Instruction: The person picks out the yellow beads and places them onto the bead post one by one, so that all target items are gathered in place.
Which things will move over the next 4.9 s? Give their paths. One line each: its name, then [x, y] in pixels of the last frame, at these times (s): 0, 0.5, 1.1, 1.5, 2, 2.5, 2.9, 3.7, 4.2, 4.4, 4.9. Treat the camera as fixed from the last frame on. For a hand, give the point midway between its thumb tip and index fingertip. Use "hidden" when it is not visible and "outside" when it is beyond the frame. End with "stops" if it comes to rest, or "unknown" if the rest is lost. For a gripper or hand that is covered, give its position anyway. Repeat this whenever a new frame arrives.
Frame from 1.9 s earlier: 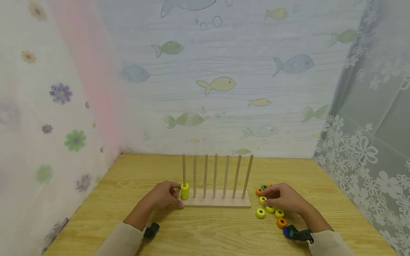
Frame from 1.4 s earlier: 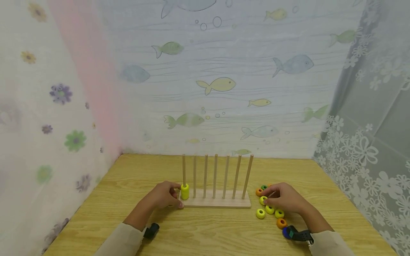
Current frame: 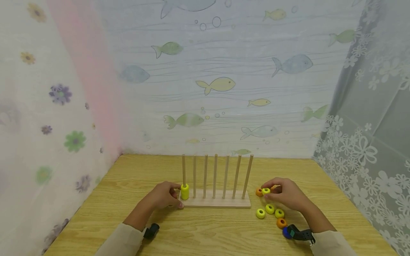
yellow bead: [266, 191] [266, 190] [266, 186] [263, 183] [260, 179] [258, 174] [256, 172] [249, 166] [245, 161] [243, 160] [236, 158]
right hand: [261, 191] [261, 189] [260, 186] [259, 183] [256, 179] [254, 175] [253, 172] [247, 168] [242, 163] [240, 161] [233, 159]

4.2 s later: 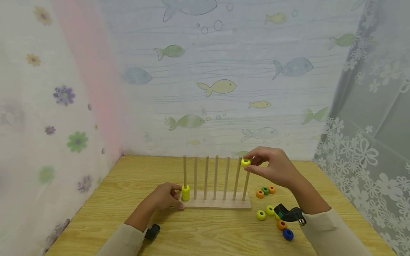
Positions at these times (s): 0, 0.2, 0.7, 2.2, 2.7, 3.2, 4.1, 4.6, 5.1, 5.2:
yellow bead: [246, 163] [244, 162] [237, 159] [213, 155] [206, 154] [200, 154] [191, 157] [187, 158] stops
right hand: [243, 165] [240, 163] [234, 161] [210, 156] [204, 155] [197, 155] [189, 157] [185, 159] stops

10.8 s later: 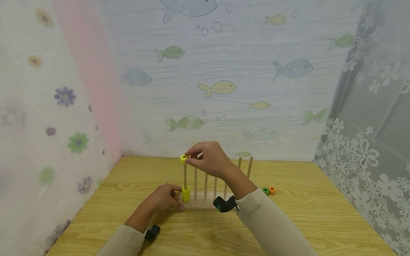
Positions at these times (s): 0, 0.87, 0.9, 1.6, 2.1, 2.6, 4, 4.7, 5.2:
yellow bead: [184, 159] [184, 159] [184, 159] [186, 186] stops
right hand: [183, 159] [183, 160] [183, 160] [184, 158] [186, 155] [195, 158] [226, 172] [241, 184] [254, 196]

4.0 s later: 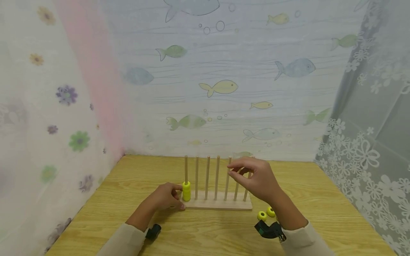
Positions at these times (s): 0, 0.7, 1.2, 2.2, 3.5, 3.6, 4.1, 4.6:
right hand: [226, 172] [241, 183] [254, 195] [273, 201] [267, 207] [267, 206] [266, 203] [267, 202]

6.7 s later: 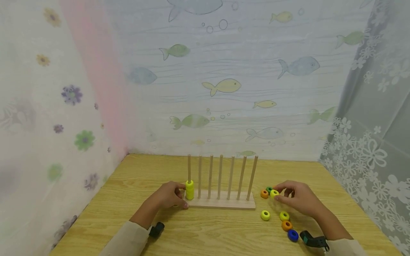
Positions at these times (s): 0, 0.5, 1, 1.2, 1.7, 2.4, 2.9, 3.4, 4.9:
yellow bead: [275, 194] [275, 188] [272, 182] [271, 179] [267, 175] [263, 172] [259, 170] [255, 169] [234, 161]
right hand: [272, 193] [272, 188] [270, 181] [269, 180] [264, 175] [260, 172] [256, 171] [253, 170] [231, 162]

